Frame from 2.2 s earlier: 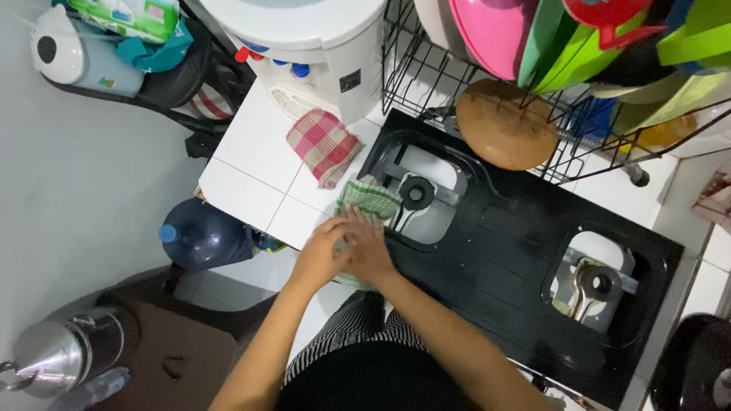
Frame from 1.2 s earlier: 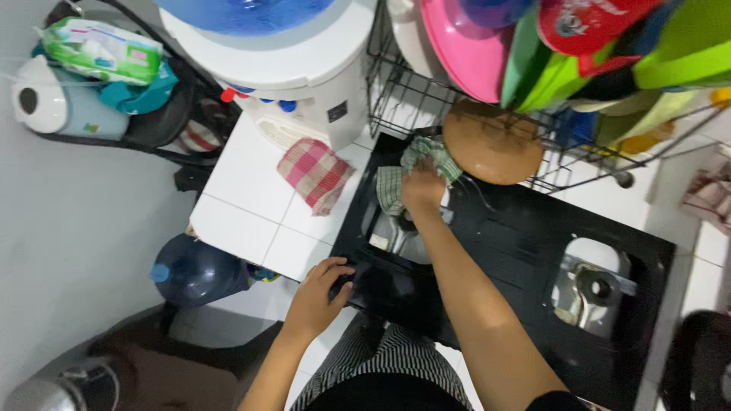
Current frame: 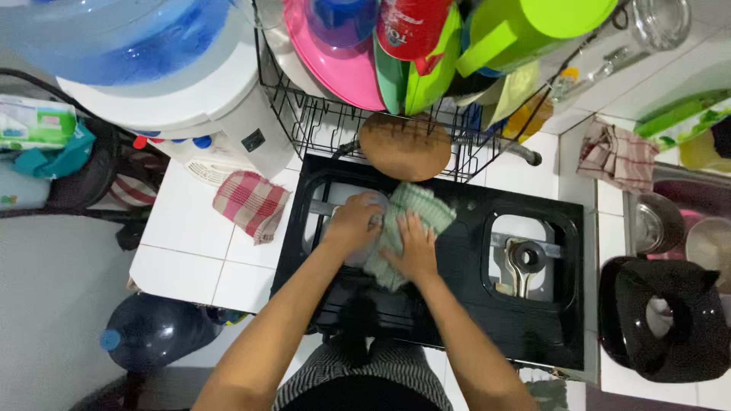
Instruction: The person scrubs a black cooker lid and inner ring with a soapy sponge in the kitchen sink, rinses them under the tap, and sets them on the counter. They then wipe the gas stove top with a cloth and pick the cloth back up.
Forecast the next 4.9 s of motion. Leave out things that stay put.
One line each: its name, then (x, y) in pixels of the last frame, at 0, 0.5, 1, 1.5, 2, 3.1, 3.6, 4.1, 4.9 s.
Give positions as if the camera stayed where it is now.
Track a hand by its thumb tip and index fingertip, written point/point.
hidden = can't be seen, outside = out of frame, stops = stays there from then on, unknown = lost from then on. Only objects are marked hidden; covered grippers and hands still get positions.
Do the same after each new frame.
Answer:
green checked cloth: (409, 226) (426, 251) (500, 211) (517, 218) (473, 226) (480, 225) (525, 207) (528, 210) (435, 297)
left hand: (374, 228)/(377, 216) (393, 321)/(421, 263) (470, 264)/(489, 213) (498, 265)/(526, 221) (496, 249)/(489, 203) (466, 244)/(462, 211) (467, 244)/(462, 212) (486, 251)/(485, 224) (429, 265)/(426, 246)
right hand: (383, 253)/(400, 217) (397, 293)/(417, 253) (477, 245)/(487, 213) (489, 243)/(513, 223) (476, 213)/(472, 214) (481, 211)/(492, 201) (533, 190)/(539, 186) (519, 232)/(523, 227) (421, 326)/(434, 317)

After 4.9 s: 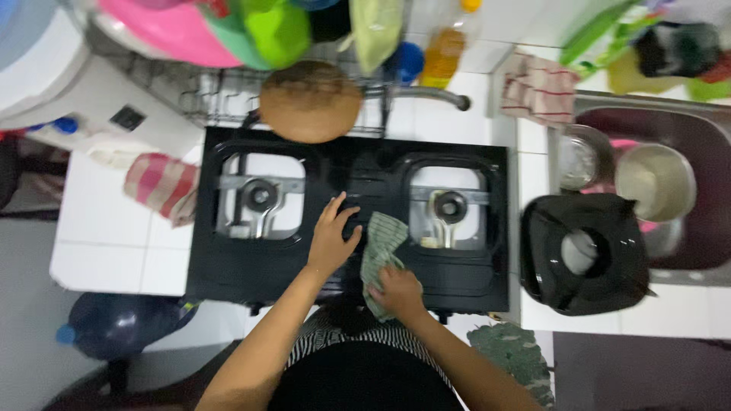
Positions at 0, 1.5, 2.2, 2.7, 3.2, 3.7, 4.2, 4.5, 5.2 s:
green checked cloth: (383, 258) (235, 272) (264, 260) (348, 206) (367, 222) (386, 226) (375, 167) (348, 211) (416, 262)
left hand: (360, 228)/(356, 208) (236, 285)/(203, 258) (283, 287)/(250, 258) (362, 231)/(345, 195) (379, 252)/(368, 215) (388, 267)/(390, 229) (385, 188)/(382, 155) (366, 240)/(354, 207) (392, 346)/(375, 318)
right hand: (370, 288)/(383, 278) (229, 284)/(223, 260) (280, 289)/(272, 256) (351, 232)/(353, 198) (368, 251)/(372, 215) (381, 261)/(397, 237) (387, 186)/(397, 163) (371, 234)/(374, 212) (439, 288)/(445, 267)

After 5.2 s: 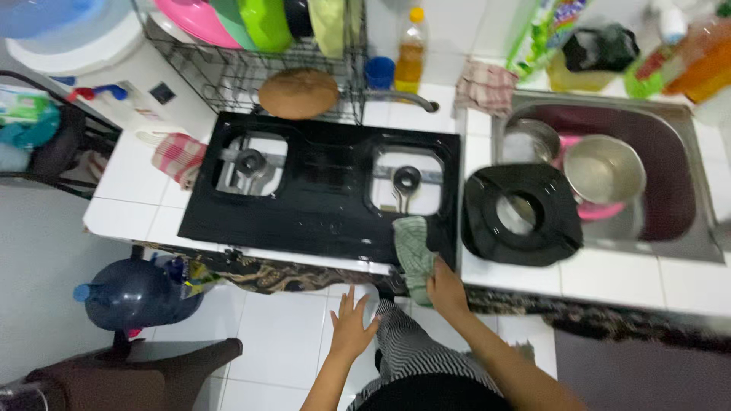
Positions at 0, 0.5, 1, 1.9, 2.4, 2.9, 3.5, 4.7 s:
green checked cloth: (413, 257) (492, 318) (711, 313) (721, 314) (721, 314) (721, 314) (721, 314) (663, 244)
black square burner grate: (521, 213) (521, 213) (521, 213) (512, 227) (508, 226) (506, 230) (498, 238) (563, 242)
left hand: (381, 319)/(367, 294) (460, 327)/(448, 296) (646, 322)/(643, 298) (476, 245)/(446, 235) (459, 241)/(444, 240) (449, 243)/(436, 241) (445, 251)/(424, 234) (695, 280)/(654, 238)
right hand: (430, 274)/(437, 256) (526, 293)/(515, 290) outside (543, 246)/(540, 238) (542, 249)/(538, 242) (539, 257)/(537, 248) (530, 265)/(528, 252) (718, 238)/(682, 243)

